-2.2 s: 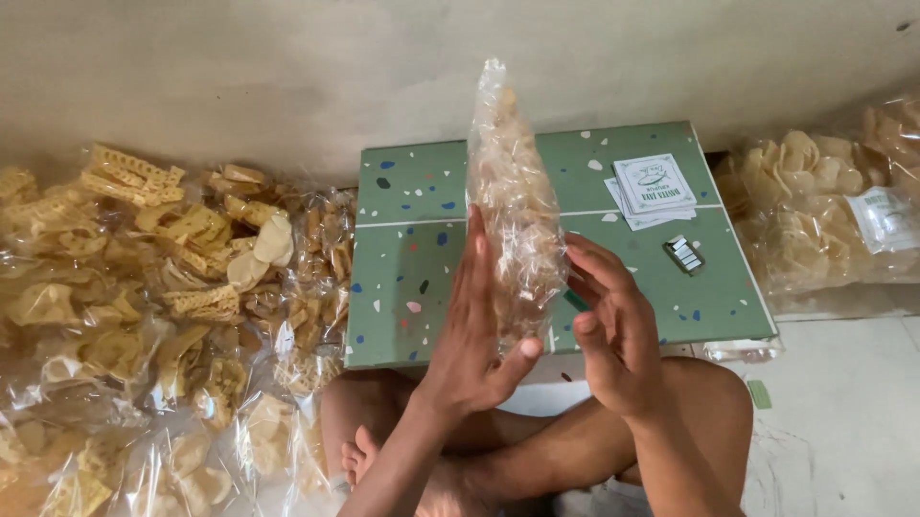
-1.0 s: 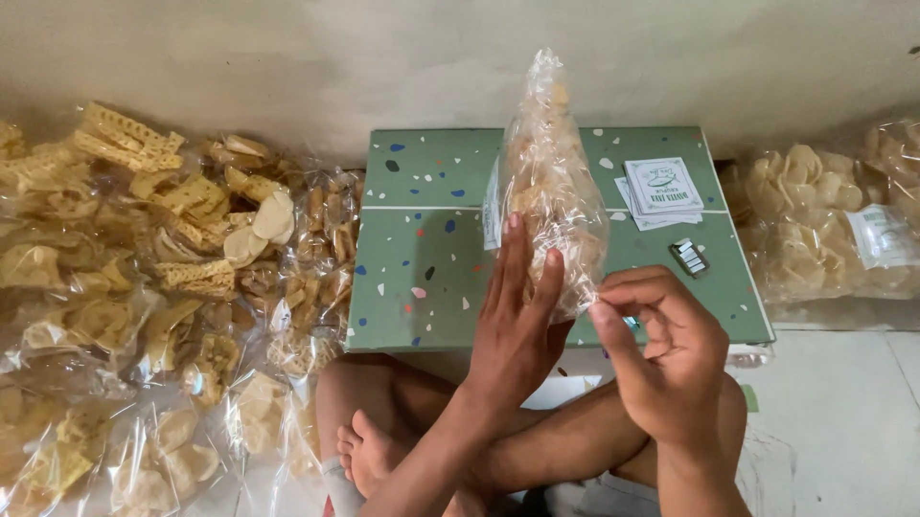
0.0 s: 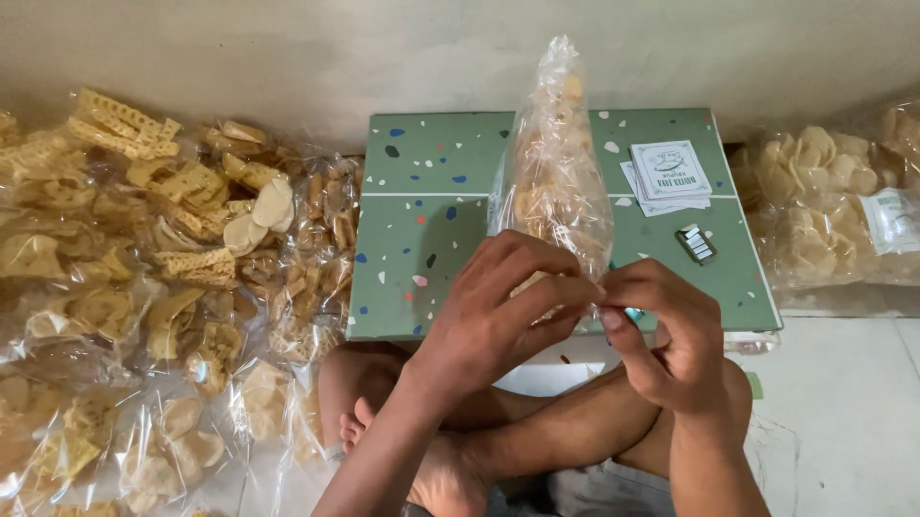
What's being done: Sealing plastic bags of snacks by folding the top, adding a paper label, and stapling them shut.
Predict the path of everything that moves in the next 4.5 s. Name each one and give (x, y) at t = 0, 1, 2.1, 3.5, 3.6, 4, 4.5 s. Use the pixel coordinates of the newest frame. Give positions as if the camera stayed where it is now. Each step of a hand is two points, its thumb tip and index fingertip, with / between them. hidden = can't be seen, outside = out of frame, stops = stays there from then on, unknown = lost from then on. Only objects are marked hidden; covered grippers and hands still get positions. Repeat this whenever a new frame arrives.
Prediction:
clear labeled bag of brown crackers: (555, 187) (552, 189) (556, 191) (541, 197) (541, 196) (557, 201) (526, 313)
teal stapler: (627, 302) (627, 302) (658, 281) (657, 299) (671, 277) (612, 282) (627, 287)
left hand: (586, 292)/(593, 295) (579, 281)/(566, 315) (567, 275)/(566, 285) (599, 360)/(577, 253) (599, 358)/(580, 268) (546, 316)/(542, 302) (466, 442)/(473, 377)
right hand: (602, 302)/(592, 298) (582, 299)/(584, 289) (622, 311)/(671, 251) (622, 321)/(671, 262) (629, 299)/(688, 241) (602, 290)/(625, 254) (652, 356)/(625, 307)

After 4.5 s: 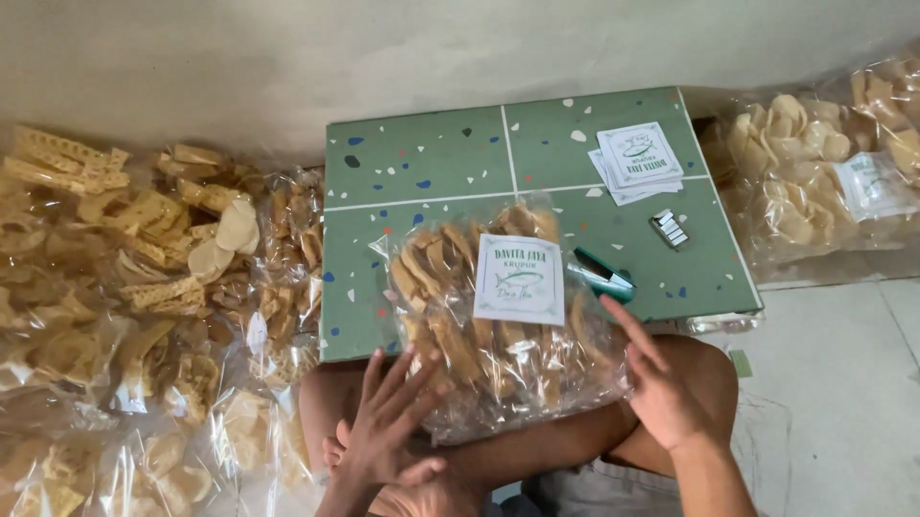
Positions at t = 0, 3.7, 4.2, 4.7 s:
clear labeled bag of brown crackers: hidden outside outside (816, 136)
right hand: (630, 349)/(603, 298) outside outside (841, 226)/(802, 206)

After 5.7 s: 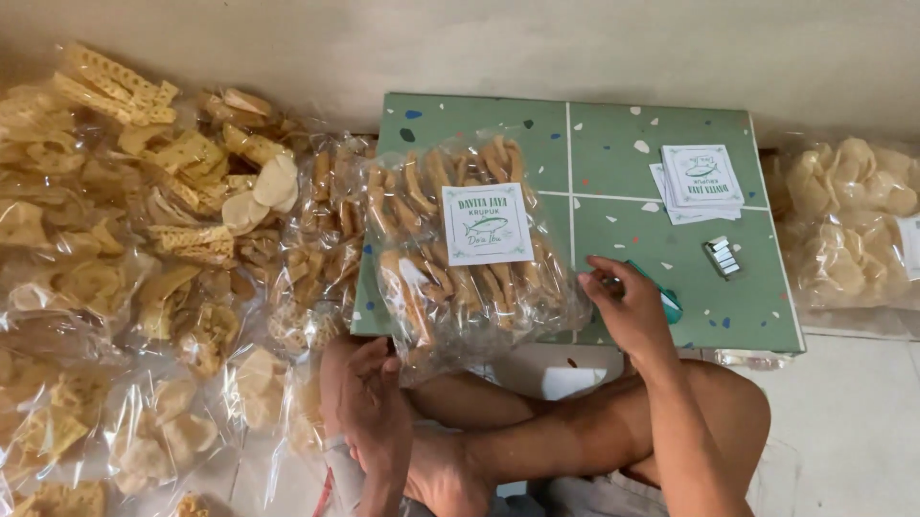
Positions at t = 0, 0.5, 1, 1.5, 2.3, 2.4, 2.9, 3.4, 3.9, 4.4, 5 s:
clear labeled bag of brown crackers: (467, 251) (466, 253) (538, 213) (564, 216) (621, 224) (613, 229) (596, 253) (636, 260) (577, 258) (549, 241) (559, 233)
left hand: (393, 364)/(392, 363) (386, 352)/(397, 361) (409, 293)/(431, 264) (437, 274)/(431, 308) (392, 306)/(390, 271) (412, 270)/(402, 275) (406, 331)/(437, 228) (475, 300)/(464, 288) (438, 277)/(451, 278) (433, 263)/(452, 257) (430, 241)/(449, 238)
right hand: (585, 284)/(585, 270) (632, 276)/(642, 276) (779, 276)/(785, 276) (870, 262)/(870, 249) (911, 286)/(902, 281) (911, 278)/(900, 280) (856, 238)/(834, 245) outside (768, 253)/(762, 247) (679, 253)/(667, 249) (713, 248)/(703, 242)

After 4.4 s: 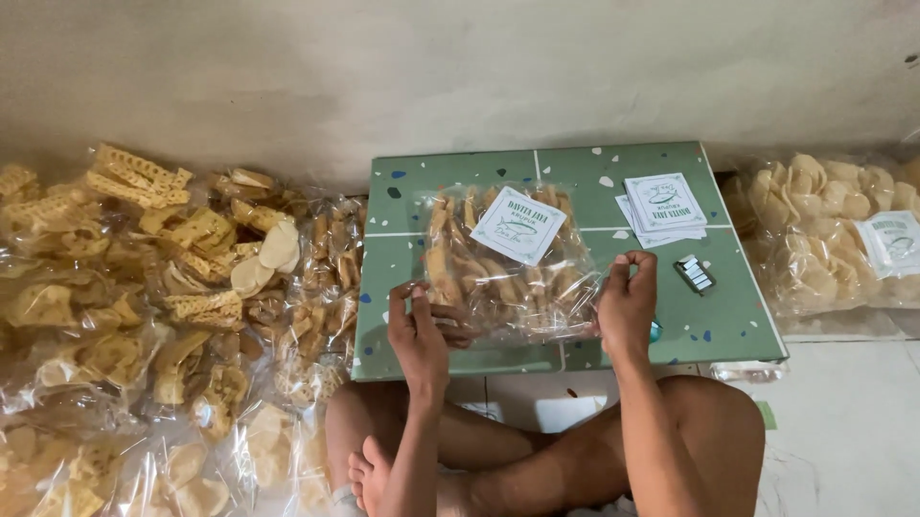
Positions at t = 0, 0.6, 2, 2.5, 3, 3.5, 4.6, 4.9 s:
clear labeled bag of brown crackers: (507, 263) (508, 252) (502, 250) (506, 252) (503, 243) (511, 229) (507, 228) (516, 244)
left hand: (409, 294)/(427, 288) (401, 273)/(419, 270) (400, 278)/(418, 280) (413, 280)/(418, 286) (474, 278)/(472, 236) (501, 282)/(492, 243) (423, 294)/(415, 283) (420, 299)/(416, 302)
right hand: (628, 261)/(620, 259) (647, 250)/(639, 247) (612, 263)/(604, 267) (604, 272)/(597, 283) (546, 292)/(542, 247) (513, 304)/(520, 251) (598, 306)/(611, 290) (626, 304)/(641, 312)

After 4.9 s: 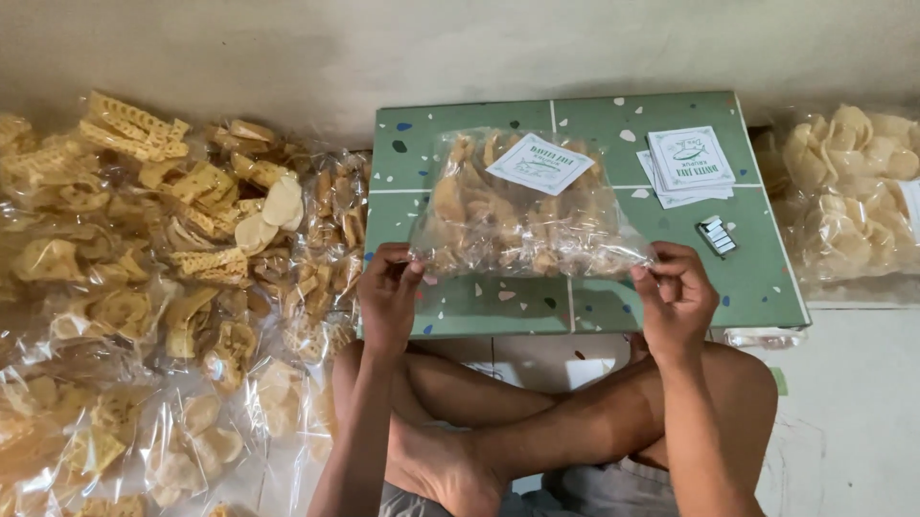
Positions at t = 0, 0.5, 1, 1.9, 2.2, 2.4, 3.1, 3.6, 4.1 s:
clear labeled bag of brown crackers: (522, 205) (533, 236) (509, 166) (518, 187) (525, 191) (525, 190) (503, 182) (530, 185) (532, 184)
teal stapler: (668, 280) (668, 280) (668, 280) hidden hidden hidden (630, 276) (614, 318) (595, 313)
left hand: (421, 262)/(417, 265) (379, 236)/(392, 249) (597, 286)/(580, 243) (562, 280)/(564, 300) (591, 309)/(580, 296) (571, 307)/(572, 302) (532, 278)/(544, 288) (565, 304)/(534, 309) (568, 303)/(568, 275)
right hand: (635, 268)/(650, 277) (663, 262)/(702, 250) (624, 267)/(626, 222) (586, 291)/(584, 265) (581, 278)/(587, 276) (578, 284)/(586, 286) (625, 284)/(649, 248) (625, 311)/(614, 285) (623, 285)/(608, 282)

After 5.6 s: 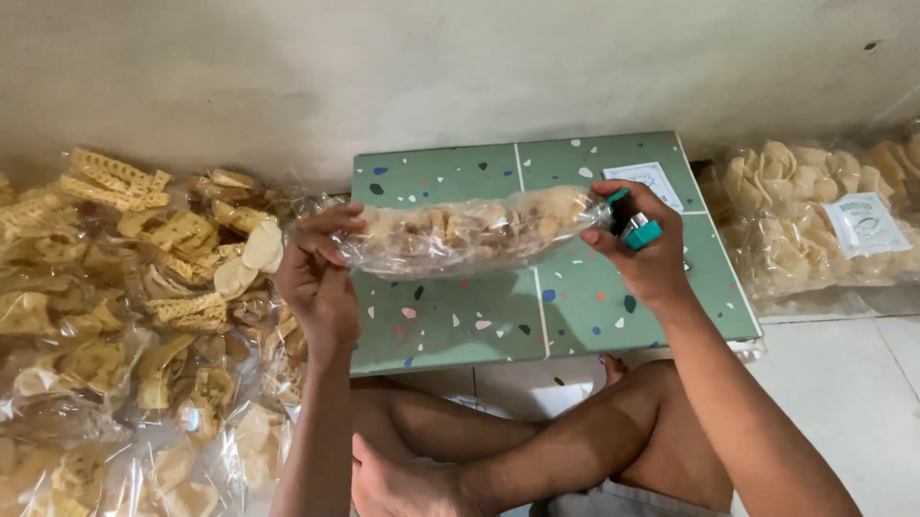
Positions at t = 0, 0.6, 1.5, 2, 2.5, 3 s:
clear labeled bag of brown crackers: (471, 234) (450, 237) (457, 232) (452, 237) stops
teal stapler: (632, 220) (623, 262) (634, 267) (621, 265) (649, 255) (596, 295)
left hand: (343, 247)/(343, 270) (571, 274)/(580, 238) (562, 281)/(588, 227) (577, 277)/(586, 232) (569, 288)/(579, 198) (560, 284)/(557, 222)
right hand: (579, 240)/(599, 192) (578, 274)/(593, 239) (604, 305)/(620, 227) (606, 283)/(608, 236) (613, 281)/(634, 225) (570, 305)/(592, 243)

